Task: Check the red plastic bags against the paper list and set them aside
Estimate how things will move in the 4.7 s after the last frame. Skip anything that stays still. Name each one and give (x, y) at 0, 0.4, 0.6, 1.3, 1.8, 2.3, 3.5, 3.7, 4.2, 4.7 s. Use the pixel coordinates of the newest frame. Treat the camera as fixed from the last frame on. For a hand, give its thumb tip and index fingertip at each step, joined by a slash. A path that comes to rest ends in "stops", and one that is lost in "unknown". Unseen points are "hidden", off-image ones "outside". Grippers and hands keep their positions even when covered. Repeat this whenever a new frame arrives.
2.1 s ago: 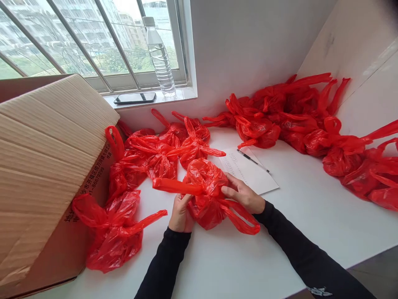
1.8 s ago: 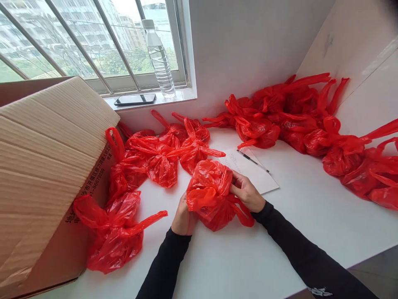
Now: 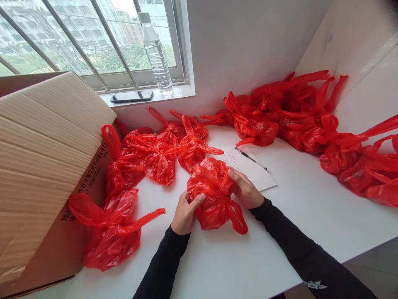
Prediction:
knotted red plastic bag: (212, 194) (202, 187) (199, 185) (200, 182) (202, 187) (199, 184) (188, 212) (174, 218) (172, 217) (169, 219)
left hand: (206, 195)/(207, 192) (199, 191)/(197, 183) (199, 192)/(194, 181) (204, 197)/(199, 183) (200, 203)/(196, 198) (196, 198)/(190, 187) (163, 192)/(173, 187) (139, 195)/(153, 187) (174, 216)/(163, 193) (171, 220)/(172, 198)
right hand: (229, 171)/(217, 173) (224, 177)/(214, 168) (220, 185)/(212, 169) (219, 188)/(214, 169) (221, 182)/(214, 179) (219, 186)/(212, 175) (206, 214)/(206, 218) (205, 225)/(194, 218) (207, 216)/(196, 209) (207, 209)/(199, 203)

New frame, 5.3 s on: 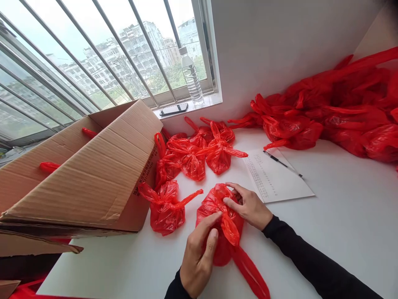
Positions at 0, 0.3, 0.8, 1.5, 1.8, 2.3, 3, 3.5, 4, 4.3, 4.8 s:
knotted red plastic bag: (220, 223) (226, 218) (232, 212) (236, 199) stops
left hand: (211, 229)/(217, 213) (219, 196)/(216, 184) (227, 191)/(225, 185) (229, 194)/(226, 178) (229, 195)/(228, 181) (230, 194)/(228, 181) (228, 192)/(230, 191) stops
right hand: (225, 198)/(224, 188) (235, 188)/(231, 187) (235, 186)/(232, 184) (241, 181)/(238, 175) (241, 180)/(238, 176) (243, 179)/(241, 178) (244, 178)/(240, 172) stops

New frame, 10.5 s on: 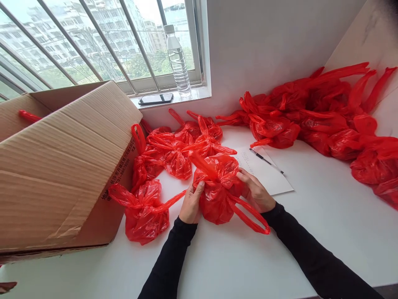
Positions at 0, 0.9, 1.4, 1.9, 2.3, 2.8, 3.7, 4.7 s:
knotted red plastic bag: (217, 189) (217, 181) (220, 178) (220, 180) (213, 190) (196, 192) (169, 196) (171, 199)
left hand: (204, 182)/(207, 176) (213, 191)/(208, 175) (221, 197)/(212, 174) (217, 195)/(211, 181) (208, 194)/(202, 182) unknown
right hand: (237, 173)/(227, 168) (229, 188)/(221, 173) (229, 186)/(225, 174) (227, 191)/(223, 176) (224, 196)/(218, 177) (221, 199)/(215, 183) (230, 181)/(224, 179) outside

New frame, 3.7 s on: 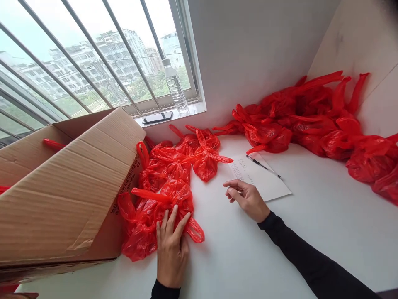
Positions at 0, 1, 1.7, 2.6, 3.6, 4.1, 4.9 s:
knotted red plastic bag: hidden outside outside (228, 195) (228, 202) (225, 207) (228, 200)
left hand: (181, 233)/(191, 214) (230, 194)/(228, 186) (224, 195)/(227, 190) (218, 196)/(215, 182) (223, 199)/(221, 187) (219, 193)/(218, 184) (216, 191)/(213, 184)
right hand: (229, 189)/(223, 187) outside unknown

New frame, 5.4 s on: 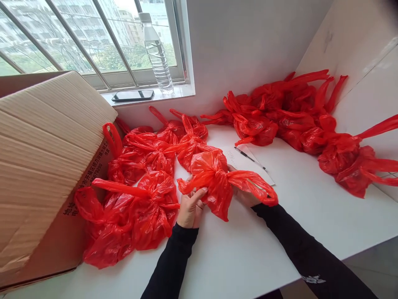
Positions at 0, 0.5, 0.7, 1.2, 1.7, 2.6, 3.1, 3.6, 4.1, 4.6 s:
knotted red plastic bag: (213, 180) (212, 184) (204, 180) (201, 181) (197, 193) (188, 187) (193, 197) (195, 201) stops
knotted red plastic bag: (191, 149) (191, 149) (191, 149) (191, 149) (191, 149) (191, 149) (191, 149) (189, 144) (183, 135) (188, 134)
left hand: (208, 189)/(200, 174) (203, 189)/(199, 177) (199, 185)/(194, 174) (194, 190)/(191, 173) unknown
right hand: (228, 183)/(218, 170) (222, 185)/(216, 175) (221, 185)/(212, 176) (217, 198)/(210, 172) (211, 202)/(208, 197) (225, 175)/(219, 175) (223, 175)/(218, 175) (222, 174)/(216, 175) (218, 174)/(212, 177) (225, 172)/(219, 172)

